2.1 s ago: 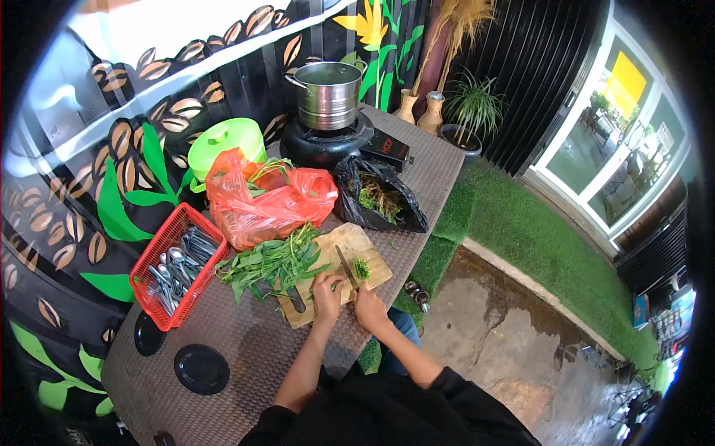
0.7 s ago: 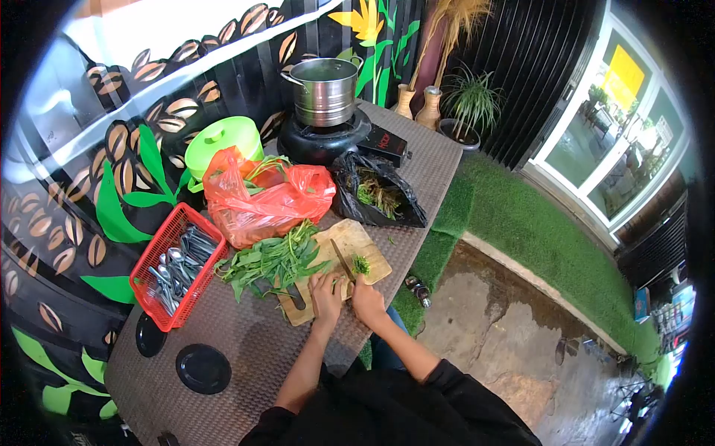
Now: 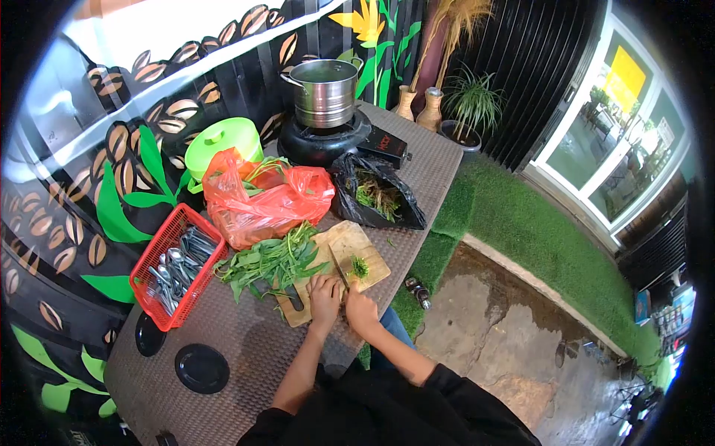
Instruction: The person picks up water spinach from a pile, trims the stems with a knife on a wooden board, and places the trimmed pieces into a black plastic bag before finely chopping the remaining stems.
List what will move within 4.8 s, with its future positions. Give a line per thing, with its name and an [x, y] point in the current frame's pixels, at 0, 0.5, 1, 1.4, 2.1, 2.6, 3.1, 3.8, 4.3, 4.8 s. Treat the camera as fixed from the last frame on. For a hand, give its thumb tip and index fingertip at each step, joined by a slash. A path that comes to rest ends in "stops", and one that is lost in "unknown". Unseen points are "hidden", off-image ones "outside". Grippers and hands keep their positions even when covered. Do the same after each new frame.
left hand: [340, 280]/[338, 278] [346, 274]/[346, 273] [346, 276]/[344, 272] [345, 275]/[343, 273] [343, 278]/[341, 275] [342, 279]/[341, 276] [341, 275]/[342, 271] stops
right hand: [347, 293]/[355, 290] [358, 282]/[368, 278] [351, 284]/[359, 285] [351, 284]/[359, 284] [347, 287]/[356, 286] [355, 283]/[363, 281] [352, 290]/[363, 289] [353, 287]/[364, 286] [353, 287]/[363, 286] [353, 281]/[361, 278]

